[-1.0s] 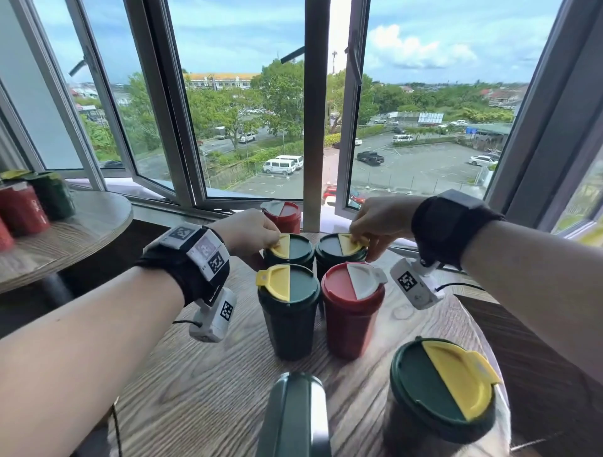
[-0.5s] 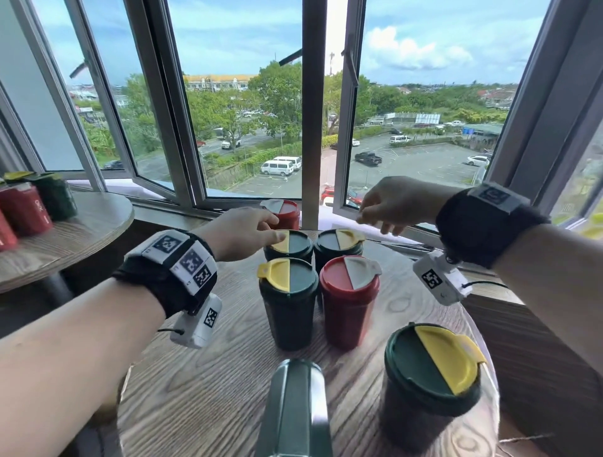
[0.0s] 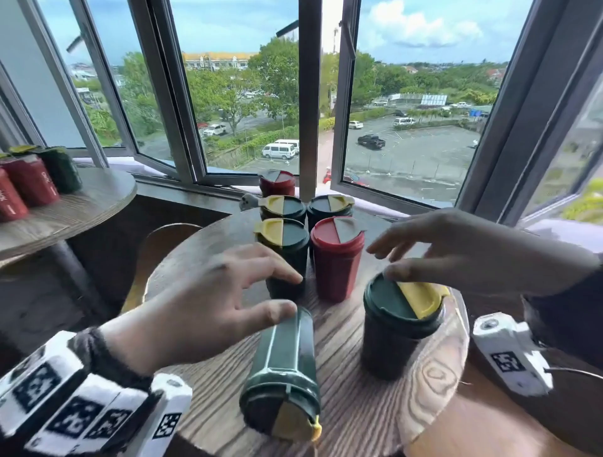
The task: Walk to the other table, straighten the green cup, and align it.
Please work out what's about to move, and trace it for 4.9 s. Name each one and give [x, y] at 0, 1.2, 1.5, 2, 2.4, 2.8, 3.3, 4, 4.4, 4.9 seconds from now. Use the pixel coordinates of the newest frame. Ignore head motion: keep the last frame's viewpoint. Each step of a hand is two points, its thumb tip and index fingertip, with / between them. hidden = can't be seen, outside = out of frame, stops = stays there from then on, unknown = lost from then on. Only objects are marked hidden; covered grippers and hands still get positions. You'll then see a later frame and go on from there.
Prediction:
green cup with yellow flip lid: [284, 369] [284, 333] [280, 317] [283, 321] [283, 327] [282, 328] [287, 306] [288, 304] stops
green cup with yellow flip lid: [398, 325] [398, 326] [399, 326] [399, 325] [400, 325] [399, 324] [361, 299] [350, 298] stops
left hand: [298, 306]/[305, 281] [309, 333]/[310, 309] [294, 279]/[282, 300] [297, 314]/[313, 258] [303, 347]/[300, 257] [305, 352]/[295, 256] [314, 319]/[289, 247] [316, 311]/[274, 249] [315, 296]/[275, 236] [266, 177]/[249, 180]
right hand: [385, 271]/[364, 253] [411, 349]/[370, 280] [411, 350]/[371, 278] [412, 349]/[371, 275] [410, 350]/[372, 276] [419, 356]/[383, 267] [372, 325]/[357, 259] [359, 316]/[353, 246] [358, 313]/[351, 245] [356, 308]/[344, 248]

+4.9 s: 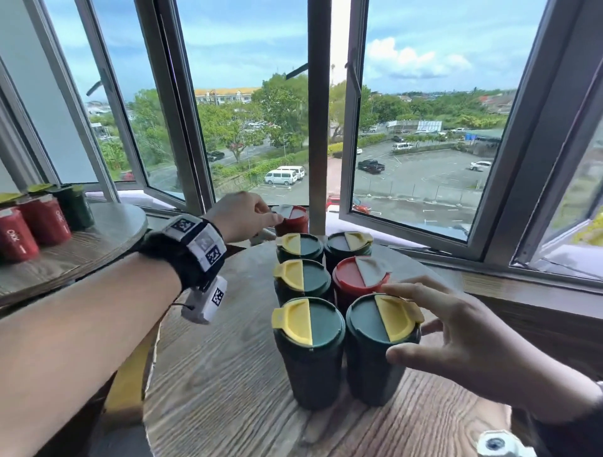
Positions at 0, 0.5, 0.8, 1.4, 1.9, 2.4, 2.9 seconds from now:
red cup with grey flip lid: [292, 222] [293, 224] [317, 226] [321, 232] stops
left hand: [283, 216]/[265, 219] [286, 207]/[274, 215] [312, 205]/[315, 210] [323, 214]/[325, 217] stops
right hand: [391, 364]/[373, 295] [386, 371]/[371, 291] [383, 372]/[369, 292] stops

